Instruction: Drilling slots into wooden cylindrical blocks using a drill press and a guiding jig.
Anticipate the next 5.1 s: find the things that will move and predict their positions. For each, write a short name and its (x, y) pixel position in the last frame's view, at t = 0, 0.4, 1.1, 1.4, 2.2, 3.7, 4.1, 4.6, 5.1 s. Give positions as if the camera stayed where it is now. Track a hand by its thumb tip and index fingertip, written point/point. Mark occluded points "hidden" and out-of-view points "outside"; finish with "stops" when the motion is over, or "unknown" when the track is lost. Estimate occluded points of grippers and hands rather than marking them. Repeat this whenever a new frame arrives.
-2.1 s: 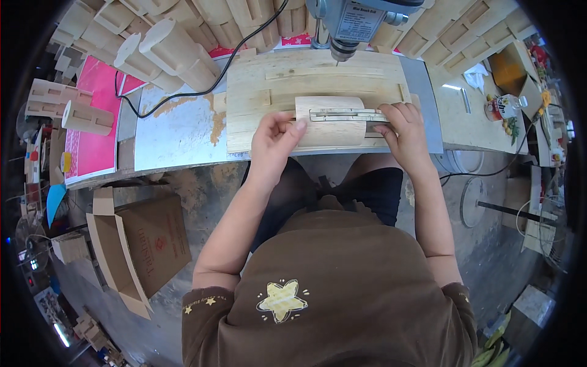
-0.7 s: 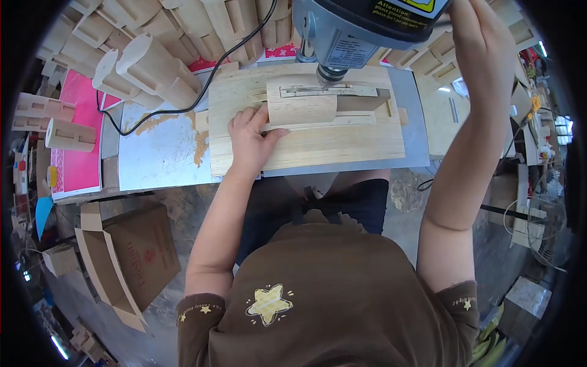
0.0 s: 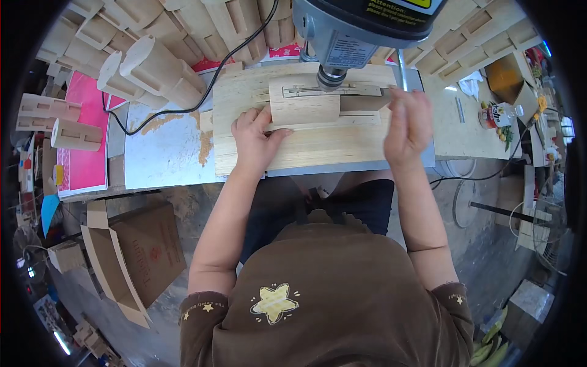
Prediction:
slotted wooden cylinder: (305, 101) (333, 99) (332, 100) (329, 100) (297, 124) (329, 108) (306, 101) stops
wooden guiding jig: (342, 103) (368, 102) (368, 102) (364, 101) (341, 125) (365, 111) (342, 100) stops
drill press feed lever: (403, 72) (402, 73) (400, 74) (420, 65) hidden hidden hidden hidden (410, 72)
left hand: (288, 133)/(278, 106) (312, 130)/(302, 102) (310, 129)/(300, 102) (309, 130)/(298, 103) (278, 148)/(269, 131) (314, 154)/(294, 113) (286, 134)/(277, 106) stops
right hand: (399, 99)/(394, 90) outside (395, 106)/(389, 97) (448, 79)/(429, 72) (372, 124)/(374, 109) (376, 115)/(382, 97) (362, 97)/(366, 76) outside (405, 100)/(401, 91)

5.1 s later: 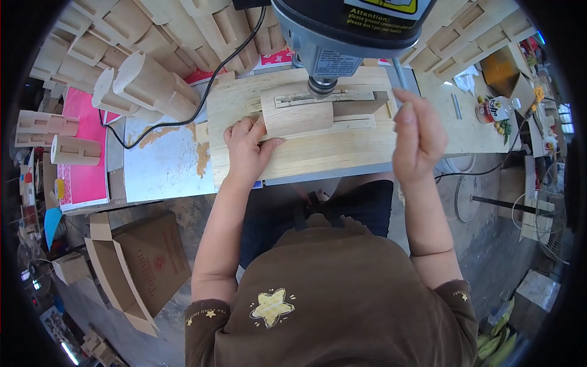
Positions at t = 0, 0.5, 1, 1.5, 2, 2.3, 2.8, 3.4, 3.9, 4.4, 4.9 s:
slotted wooden cylinder: (296, 111) (296, 110) (320, 107) (322, 107) (317, 108) (323, 107) (254, 145) (135, 178) (94, 176) (43, 150) (44, 146)
wooden guiding jig: (335, 107) (333, 107) (354, 104) (357, 104) (352, 105) (358, 105) (348, 136) (338, 150) (343, 152) stops
drill press feed lever: (401, 75) (410, 70) (423, 13) (387, 78) (417, 16) hidden hidden hidden hidden hidden hidden
left hand: (278, 142)/(270, 117) (278, 143)/(270, 119) (299, 138)/(292, 112) (300, 138)/(293, 113) (301, 138)/(293, 113) (310, 135)/(297, 114) (238, 169)/(224, 148) (142, 181)/(116, 181) (108, 178)/(95, 182) (51, 146)/(46, 159) (53, 142)/(45, 158)
right hand: (396, 104)/(392, 96) (418, 81)/(414, 83) outside (378, 108)/(376, 101) outside (405, 1)/outside (392, 139)/(389, 122) (382, 149)/(383, 134) (385, 154)/(387, 141) (385, 160)/(389, 149) (386, 163)/(389, 152)

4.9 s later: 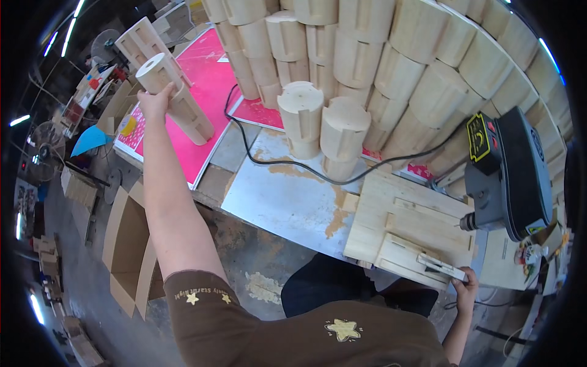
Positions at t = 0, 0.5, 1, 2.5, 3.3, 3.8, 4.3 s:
slotted wooden cylinder: (345, 128) (345, 128) (344, 129) (406, 252) (424, 256) (428, 247) (427, 222)
wooden guiding jig: (427, 263) (425, 261) (421, 273) (434, 258) (435, 258) (445, 251) (448, 231)
left hand: (172, 83)/(151, 88) (348, 142)/(309, 118) (363, 147)/(317, 126) (381, 262)/(407, 228) (404, 268)/(423, 228) (402, 263)/(410, 240) (398, 240)/(404, 218)
right hand: (454, 281)/(458, 274) (451, 278)/(457, 270) (448, 285)/(453, 278) (463, 265)/(465, 254) (459, 266)/(462, 254) (457, 257)/(469, 246) (464, 239)/(476, 222)

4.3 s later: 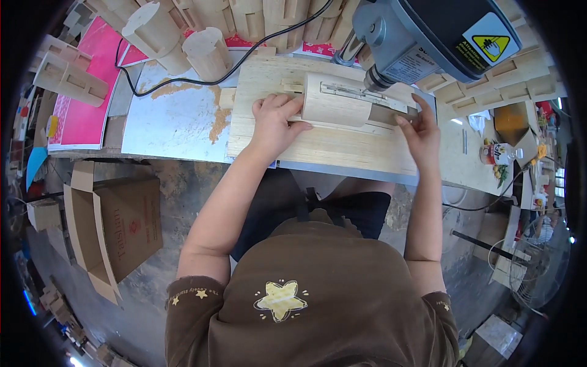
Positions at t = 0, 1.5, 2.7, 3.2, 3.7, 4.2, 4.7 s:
slotted wooden cylinder: (337, 101) (332, 103) (357, 108) (360, 108) (327, 115) (277, 148) (343, 144)
wooden guiding jig: (371, 110) (367, 111) (390, 116) (392, 117) (369, 125) (347, 151) (374, 151)
drill press feed lever: hidden (458, 96) (431, 99) hidden hidden hidden hidden
left hand: (306, 129)/(304, 102) (303, 130)/(304, 104) (325, 130)/(327, 105) (328, 131)/(330, 105) (299, 134)/(296, 114) (253, 137)/(249, 150) (320, 167)/(308, 140)
right hand: (399, 119)/(411, 99) (476, 109)/(465, 99) (416, 120)/(414, 114) (486, 14)/(475, 8) (397, 132)/(403, 119) (384, 154)/(390, 139) (384, 155)/(392, 139)

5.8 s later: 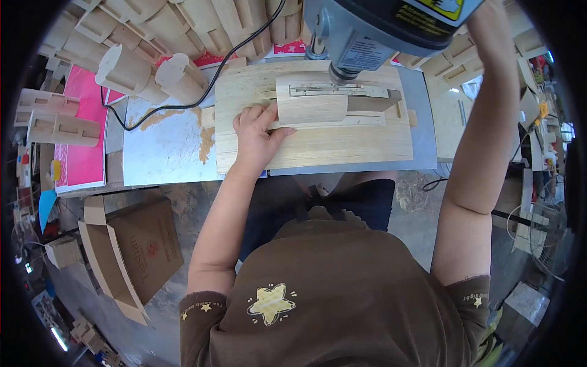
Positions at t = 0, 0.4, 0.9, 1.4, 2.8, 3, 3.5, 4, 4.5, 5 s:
slotted wooden cylinder: (312, 99) (311, 100) (310, 101) (335, 99) (339, 98) (333, 98) (268, 147) (266, 181) (250, 151) (284, 152)
wooden guiding jig: (349, 102) (349, 101) (348, 102) (371, 102) (375, 101) (369, 102) (333, 137) (329, 162) (346, 148) (343, 147)
drill press feed lever: hidden (449, 67) (408, 70) hidden hidden hidden hidden hidden hidden hidden
left hand: (289, 133)/(280, 108) (288, 133)/(280, 107) (288, 132)/(282, 106) (312, 129)/(304, 103) (317, 127)/(308, 102) (315, 125)/(305, 105) (254, 176)/(245, 159) (248, 208)/(238, 194) (219, 151)/(224, 163) (257, 141)/(258, 160)
right hand: outside (466, 63)/(456, 64) (395, 103)/(394, 81) outside outside (404, 64)/(404, 38) (359, 131)/(359, 114) (362, 154)/(358, 135) (383, 144)/(383, 127) (375, 145)/(375, 127)

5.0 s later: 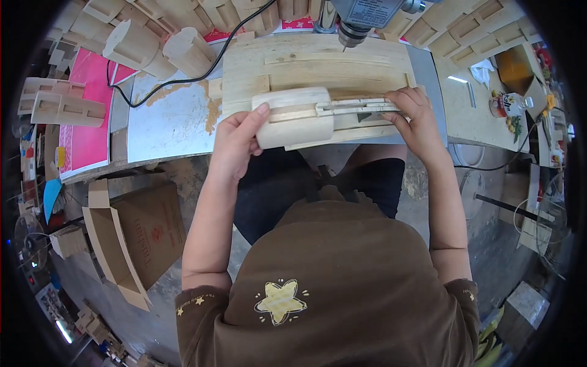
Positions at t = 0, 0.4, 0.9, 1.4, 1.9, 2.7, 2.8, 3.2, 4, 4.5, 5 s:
slotted wooden cylinder: (293, 117) (301, 108) (328, 104) (322, 68) (322, 70) (324, 71) (323, 71) (346, 69) stops
wooden guiding jig: (352, 117) (353, 109) (366, 107) (359, 69) (360, 73) (362, 74) (360, 73) (383, 73) (382, 74) stops
left hand: (265, 105)/(266, 126) (265, 93)/(278, 111) (289, 118)/(285, 107) (302, 107)/(289, 75) (296, 104)/(291, 75) (296, 104)/(291, 76) (295, 103)/(290, 75) (313, 101)/(307, 73) (318, 101)/(312, 74) stops
right hand: (386, 115)/(385, 97) (382, 110)/(383, 91) (375, 111)/(378, 91) (369, 73)/(371, 53) unknown

